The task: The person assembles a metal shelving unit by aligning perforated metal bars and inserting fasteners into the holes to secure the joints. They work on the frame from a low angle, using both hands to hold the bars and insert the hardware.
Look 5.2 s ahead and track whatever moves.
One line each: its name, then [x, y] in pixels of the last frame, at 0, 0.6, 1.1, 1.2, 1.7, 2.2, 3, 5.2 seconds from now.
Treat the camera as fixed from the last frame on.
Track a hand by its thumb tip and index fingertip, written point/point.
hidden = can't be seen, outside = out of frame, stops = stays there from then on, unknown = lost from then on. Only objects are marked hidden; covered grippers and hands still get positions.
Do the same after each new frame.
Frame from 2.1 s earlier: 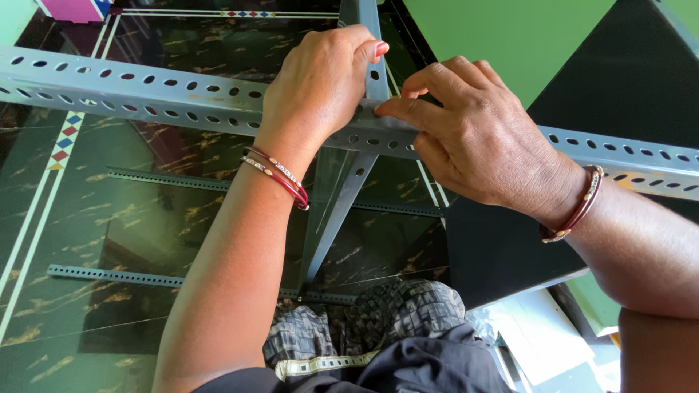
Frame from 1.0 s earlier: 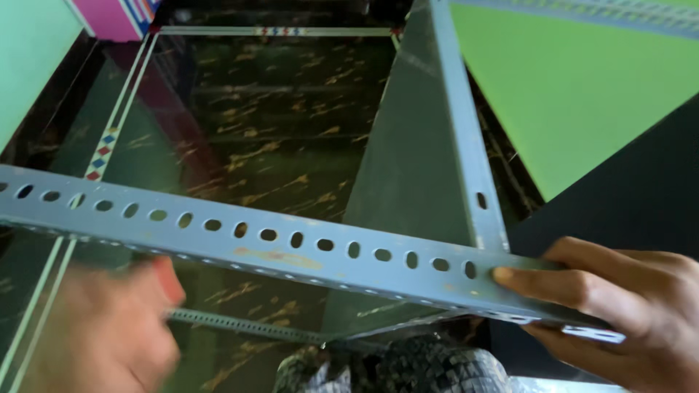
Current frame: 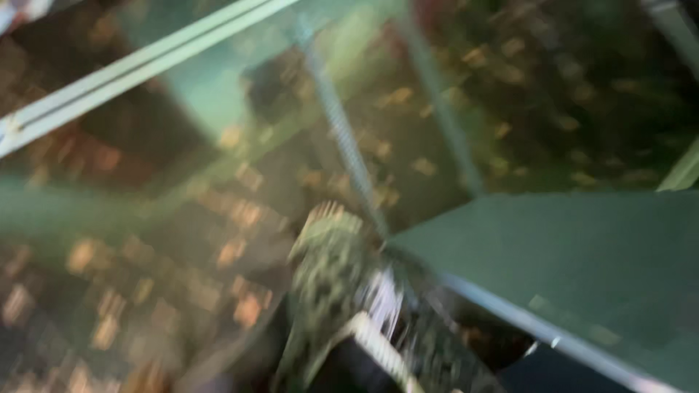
grey metal shelving frame with perforated bars: [612, 317] outside outside outside outside outside outside outside
left hand: [176, 310]/[178, 318] [138, 298]/[140, 300] [169, 308]/[172, 302] [178, 328]/[180, 316] outside outside outside outside
right hand: [585, 169]/[596, 138] [637, 375]/[664, 352] outside outside outside outside outside unknown

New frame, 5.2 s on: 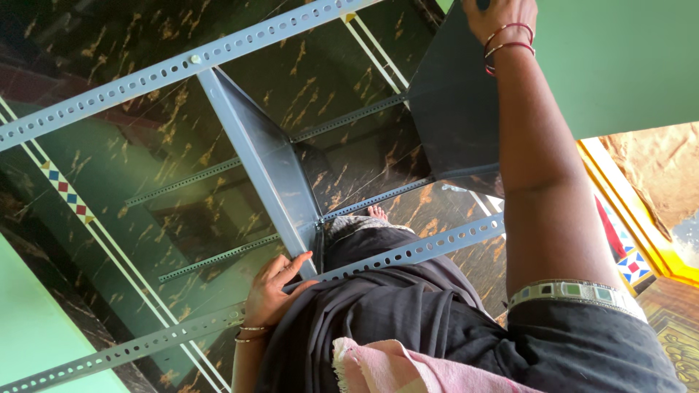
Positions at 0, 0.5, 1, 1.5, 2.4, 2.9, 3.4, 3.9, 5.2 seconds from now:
grey metal shelving frame with perforated bars: [319, 279] [320, 283] [313, 267] [314, 262] [322, 255] [322, 254] [320, 256] stops
left hand: [317, 284]/[308, 250] [317, 286]/[310, 253] [294, 280]/[296, 240] [315, 263]/[306, 229] stops

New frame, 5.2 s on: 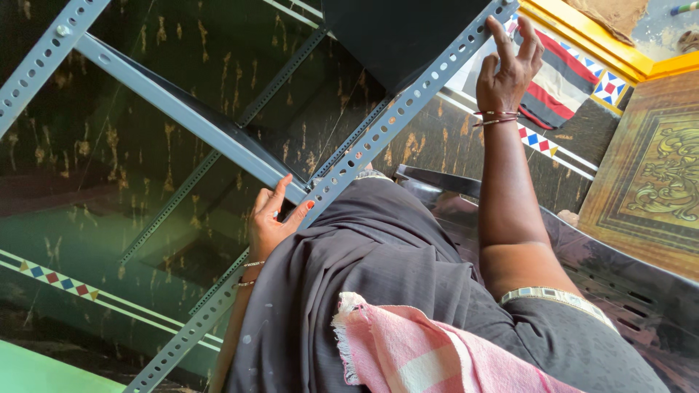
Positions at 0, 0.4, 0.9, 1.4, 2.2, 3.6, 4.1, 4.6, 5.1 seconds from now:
right hand: [498, 59]/[493, 21] [497, 62]/[491, 23] [493, 68]/[484, 30] [485, 76]/[475, 37] [477, 85]/[462, 49] [467, 94]/[449, 62] [461, 100]/[441, 69] [455, 105]/[434, 76] [453, 107]/[432, 79]

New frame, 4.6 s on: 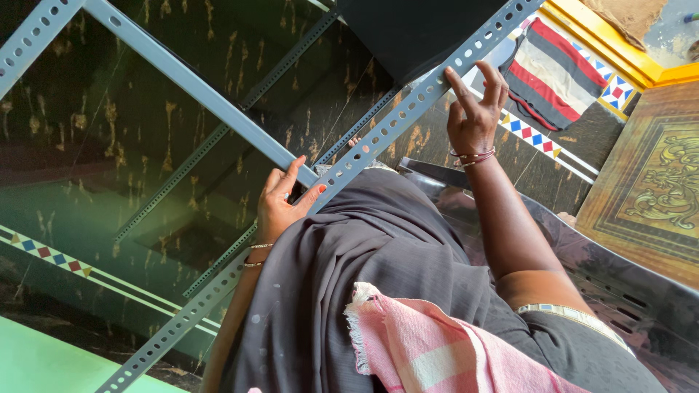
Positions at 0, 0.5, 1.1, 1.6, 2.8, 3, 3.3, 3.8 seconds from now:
right hand: [467, 102]/[449, 71] [465, 104]/[447, 74] [459, 108]/[440, 80] [450, 114]/[429, 90] [442, 120]/[420, 99] [435, 120]/[414, 105] [436, 120]/[414, 106] [423, 125]/[405, 113]

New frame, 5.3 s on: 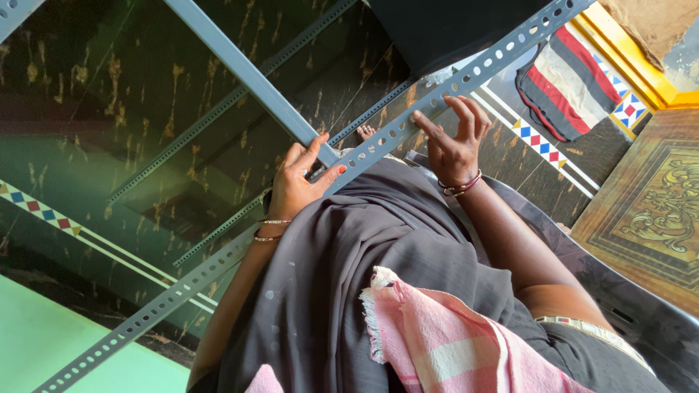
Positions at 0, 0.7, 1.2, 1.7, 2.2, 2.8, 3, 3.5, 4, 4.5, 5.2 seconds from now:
right hand: [437, 127]/[414, 114] [432, 128]/[412, 118] [424, 132]/[400, 126] [416, 139]/[392, 133] [415, 138]/[391, 134] [406, 142]/[380, 141] [407, 142]/[381, 140] [399, 146]/[373, 147] [392, 149]/[370, 147] [392, 151]/[360, 156] [381, 158]/[352, 163]

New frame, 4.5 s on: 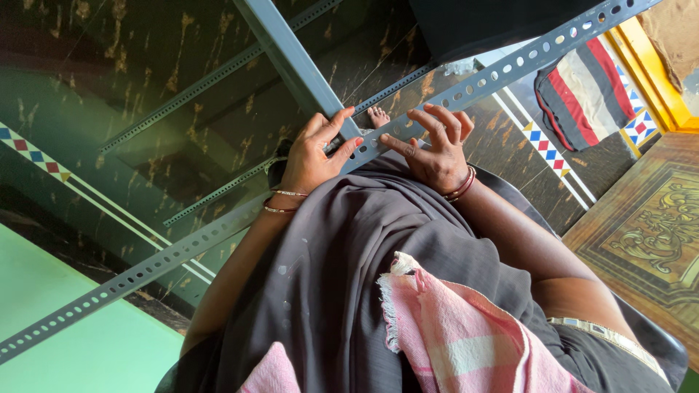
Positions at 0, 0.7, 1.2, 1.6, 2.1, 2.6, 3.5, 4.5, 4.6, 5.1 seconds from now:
grey metal shelving frame with perforated bars: [364, 147] [362, 149] [362, 149] [362, 150] [364, 148] [365, 152] [364, 163] [365, 176] stops
left hand: [362, 144]/[352, 105] [358, 140]/[352, 107] [358, 140]/[352, 107] [357, 140]/[351, 106] [349, 133]/[353, 107] [346, 135]/[350, 110] [363, 166]/[348, 120] [366, 176]/[337, 124] stops
right hand: [413, 140]/[381, 140] [400, 146]/[372, 146] [396, 147]/[372, 147] [382, 161]/[370, 150] [377, 168]/[363, 156] [378, 171]/[365, 157] [415, 143]/[390, 121] outside outside outside

